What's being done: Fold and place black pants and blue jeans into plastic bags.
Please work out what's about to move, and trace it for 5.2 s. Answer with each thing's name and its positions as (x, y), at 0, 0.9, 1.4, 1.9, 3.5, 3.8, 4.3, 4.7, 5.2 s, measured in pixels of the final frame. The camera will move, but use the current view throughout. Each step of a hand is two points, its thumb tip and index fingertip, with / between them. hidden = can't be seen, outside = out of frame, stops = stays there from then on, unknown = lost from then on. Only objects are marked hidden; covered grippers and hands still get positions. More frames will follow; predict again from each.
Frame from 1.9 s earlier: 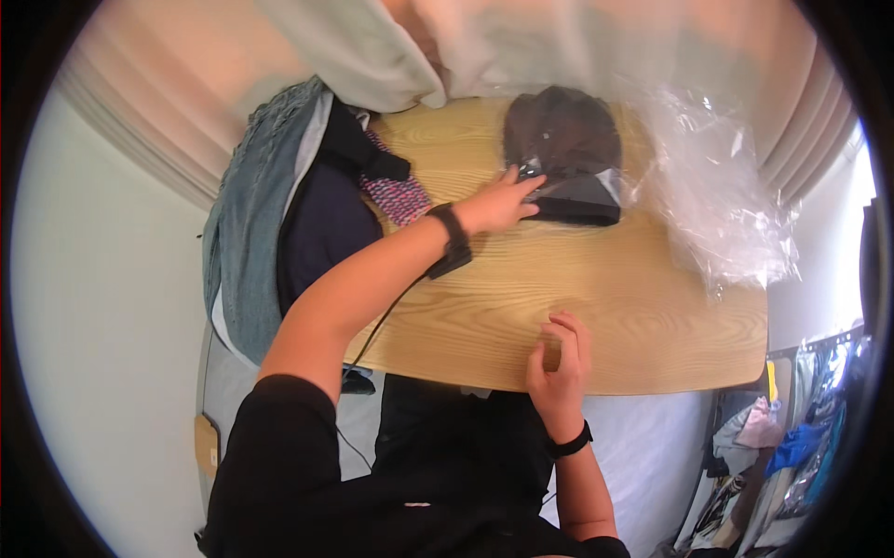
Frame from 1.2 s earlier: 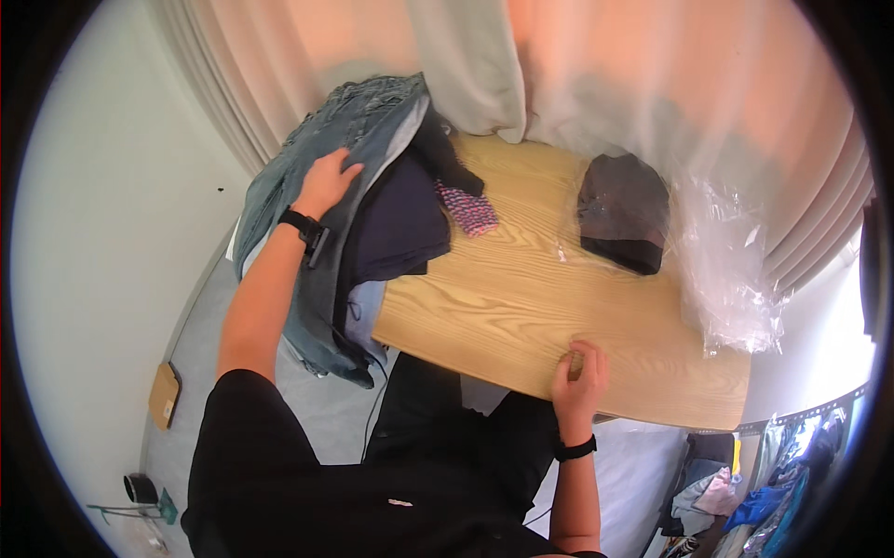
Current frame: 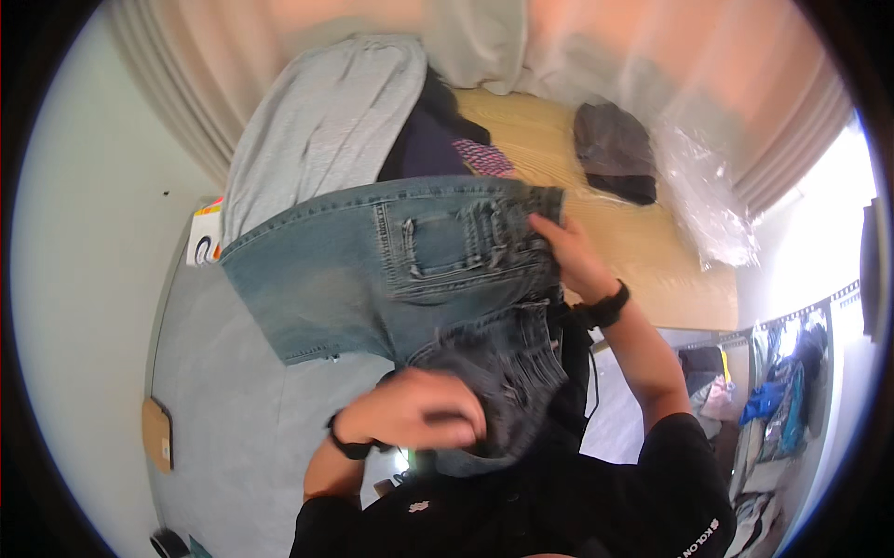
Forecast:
blue jeans: (398, 279) (630, 379) (661, 215) (546, 218) (547, 265) (558, 270) (582, 342) (596, 248) (536, 230)
left hand: (471, 431)/(469, 421) (241, 302)/(233, 287) (343, 85)/(334, 53) (286, 195)/(262, 186) (373, 366)/(373, 356) (325, 362)/(317, 341) (191, 371)/(169, 363) (282, 144)/(265, 119) (240, 151)/(222, 153)
right hand: (534, 217)/(523, 213) (800, 364)/(805, 358) (761, 208)/(775, 208) (682, 284)/(686, 266) (731, 348)/(740, 345) (761, 334)/(764, 322) (772, 334)/(777, 321) (731, 256)/(738, 254) (727, 279)/(727, 276)

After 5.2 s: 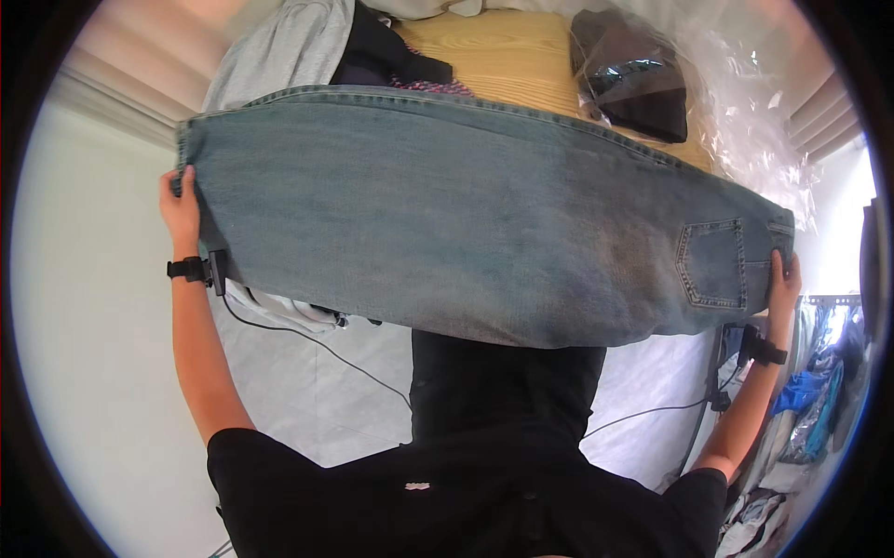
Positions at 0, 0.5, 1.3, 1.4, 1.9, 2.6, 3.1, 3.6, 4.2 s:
blue jeans: (475, 223) (491, 215) (523, 217) (511, 223) (508, 216) (494, 224) (476, 214) (558, 248) (590, 232)
left hand: (197, 166)/(186, 170) (215, 164)/(204, 176) (215, 182)/(211, 172) (223, 177)/(219, 167) (206, 130)/(197, 132) (227, 260)/(212, 261) (219, 241)/(229, 228) (274, 136)/(258, 85) (531, 284)/(578, 252)
right hand: (779, 252)/(779, 246) (768, 242)/(769, 250) (778, 265)/(786, 256) (771, 254)/(783, 241) (778, 228)/(786, 225) (763, 312)/(778, 306) (759, 321)/(756, 301) (748, 348)/(757, 325) (753, 312)/(757, 297)

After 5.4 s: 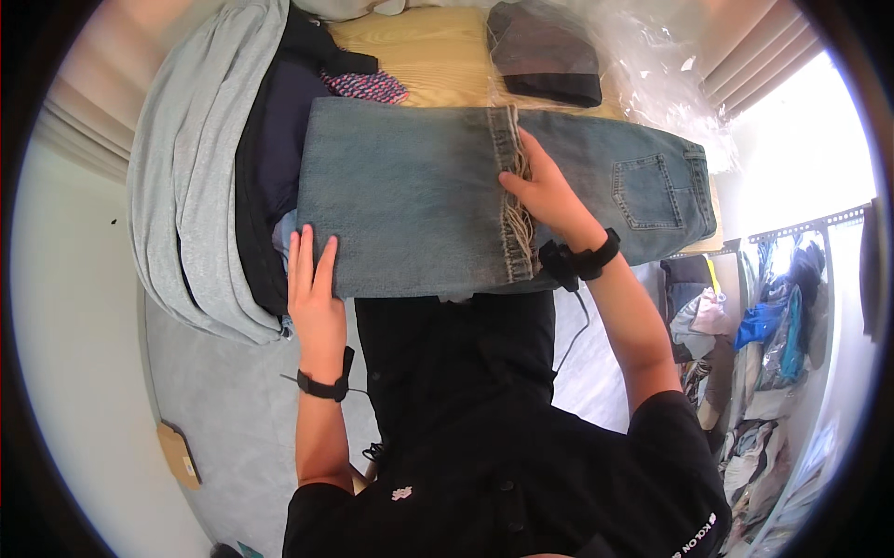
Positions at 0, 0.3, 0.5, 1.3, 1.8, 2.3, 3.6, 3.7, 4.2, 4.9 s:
blue jeans: (482, 195) (487, 202) (491, 200) (520, 206) (539, 205) (459, 212) (414, 201) (414, 204) (482, 220) (503, 223)
clear plastic bag: (668, 91) (668, 91) (668, 91) (668, 91) (668, 91) (668, 91) (668, 91) (674, 95) (633, 110) (461, 267)
left hand: (321, 285)/(339, 238) (326, 302)/(343, 258) (308, 279)/(300, 251) (346, 266)/(329, 225) (333, 263)/(340, 235) (359, 253)/(347, 247) (348, 321)/(319, 287) (348, 327)/(322, 295) (488, 329)/(502, 320) (330, 305)/(379, 299)
right hand: (508, 174)/(513, 130) (520, 197)/(533, 149) (613, 213)/(635, 184) (700, 207)/(702, 200) (642, 181)/(665, 141) (542, 285)/(533, 239) (679, 131)/(681, 113) (678, 129)/(679, 113) (638, 203)/(632, 180) (592, 339)/(598, 329)

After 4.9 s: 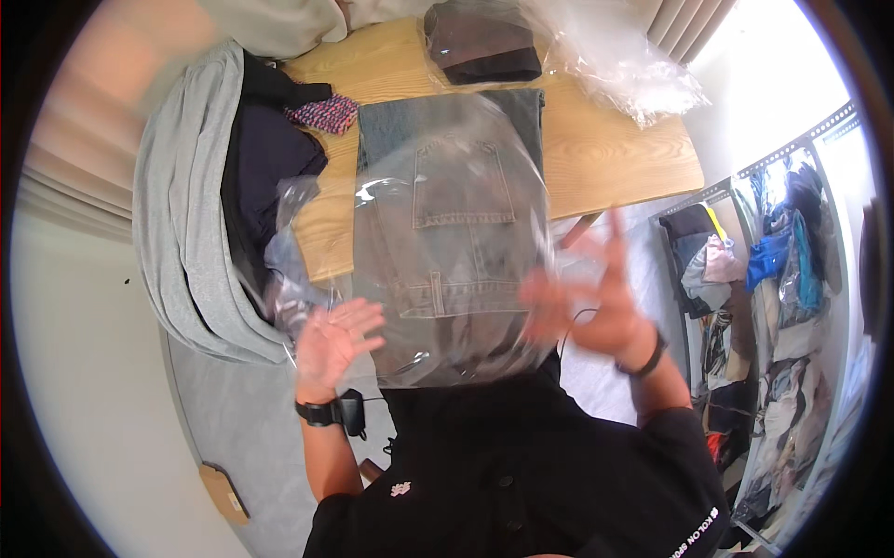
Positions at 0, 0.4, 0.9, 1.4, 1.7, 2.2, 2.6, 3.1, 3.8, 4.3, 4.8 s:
clear plastic bag: (426, 251) (385, 227) (445, 234) (441, 225) (429, 228) (414, 232) (412, 232) (413, 238) (420, 209) (441, 202) (430, 197)
left hand: (323, 309)/(369, 299) (279, 292)/(312, 261) (285, 286)/(285, 269) (335, 269)/(326, 257) (319, 276)/(314, 263) (304, 282)/(301, 271) (287, 289)/(290, 281) (284, 291)/(289, 285) (304, 262)/(310, 260) (355, 258)/(352, 244) (338, 247)/(340, 238)
right hand: (561, 294)/(557, 280) (530, 268)/(522, 238) (549, 200)/(546, 158) (576, 152)/(544, 150) (572, 180)/(538, 173) (554, 217)/(529, 178) (557, 185)/(541, 156) (565, 208)/(552, 185) (586, 126)/(590, 100) (524, 204)/(538, 160) (526, 218)/(525, 185)

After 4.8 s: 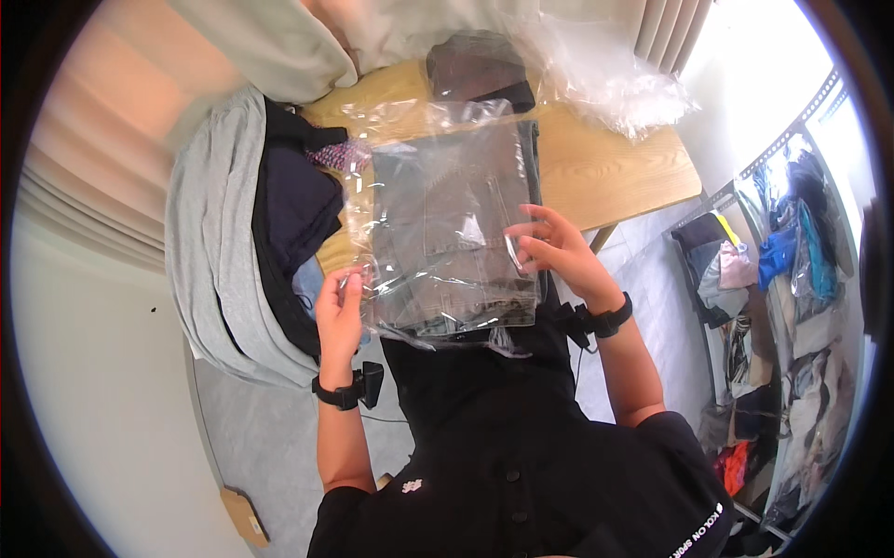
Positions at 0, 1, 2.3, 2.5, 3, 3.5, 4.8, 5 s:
blue jeans: (455, 230) (439, 248) (465, 250) (454, 255) (446, 220) (505, 221) (513, 216) (481, 245)
clear plastic bag: (436, 226) (374, 124) stops
left hand: (359, 276)/(360, 268) (326, 306)/(320, 295) (310, 322)/(311, 317) (306, 328)/(312, 325) (340, 309)/(314, 297) (435, 311)/(405, 294) (476, 333)/(463, 316) (367, 319)/(356, 310)
right hand: (528, 240)/(526, 211) (488, 316)/(467, 286) (481, 265)/(488, 234) (439, 265)/(465, 227) (531, 144)/(542, 128) (599, 147)/(607, 135) (641, 167)/(657, 159) (632, 218)/(622, 222)

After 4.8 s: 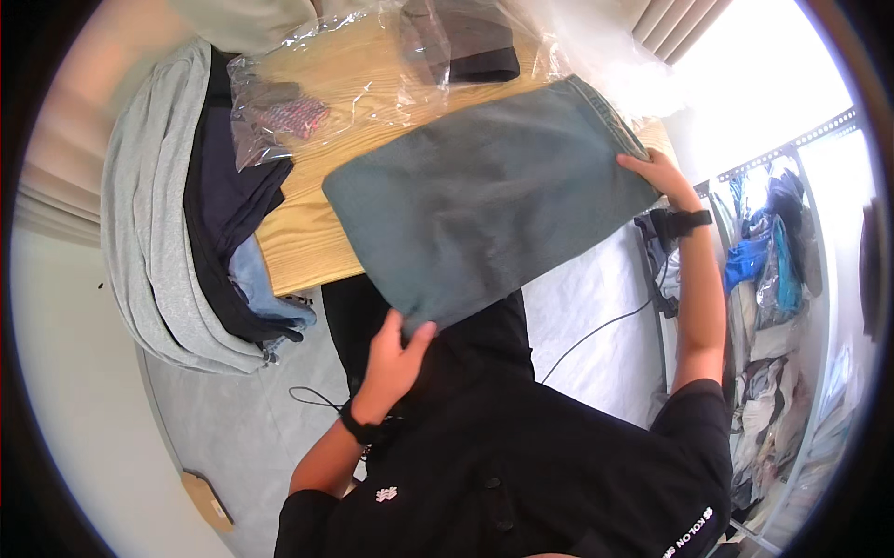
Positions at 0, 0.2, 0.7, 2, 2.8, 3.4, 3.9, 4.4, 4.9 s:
blue jeans: (482, 195) (445, 231) (440, 254) (384, 260) (410, 211) (387, 232) (383, 254) (520, 296) (527, 319)
left hand: (433, 324)/(417, 302) (312, 311)/(299, 299) (270, 330)/(272, 311) (307, 299)/(284, 258) (353, 208)/(319, 203) (338, 272)/(299, 278) (342, 275)/(291, 228) (458, 280)/(463, 237) (491, 284)/(511, 275)
right hand: (624, 155)/(639, 148) (613, 211)/(599, 212) (636, 234)/(608, 213) (502, 237)/(482, 187) (473, 181)/(472, 149) (452, 198)/(470, 148) (468, 278)/(487, 189) (549, 374)/(536, 288) (568, 361)/(537, 286)

